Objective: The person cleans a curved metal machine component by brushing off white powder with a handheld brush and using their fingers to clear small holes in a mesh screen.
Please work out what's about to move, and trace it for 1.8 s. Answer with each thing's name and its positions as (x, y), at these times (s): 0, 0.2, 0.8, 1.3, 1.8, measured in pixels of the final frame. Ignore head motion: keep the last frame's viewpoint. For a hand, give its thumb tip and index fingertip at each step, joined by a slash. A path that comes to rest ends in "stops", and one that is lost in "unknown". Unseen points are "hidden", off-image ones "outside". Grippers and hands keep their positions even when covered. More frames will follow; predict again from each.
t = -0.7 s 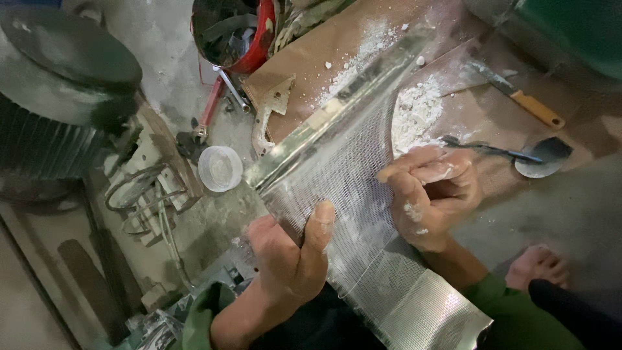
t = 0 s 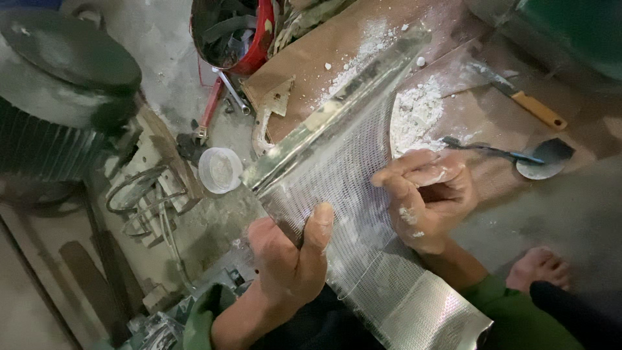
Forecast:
left hand: (324, 209)/(306, 250) (323, 210)/(306, 255) (322, 211)/(300, 258) (323, 208)/(293, 256) (323, 207)/(303, 256)
right hand: (391, 170)/(410, 190) (398, 166)/(422, 178) (399, 163)/(418, 183) (390, 173)/(415, 183) (400, 176)/(420, 173)

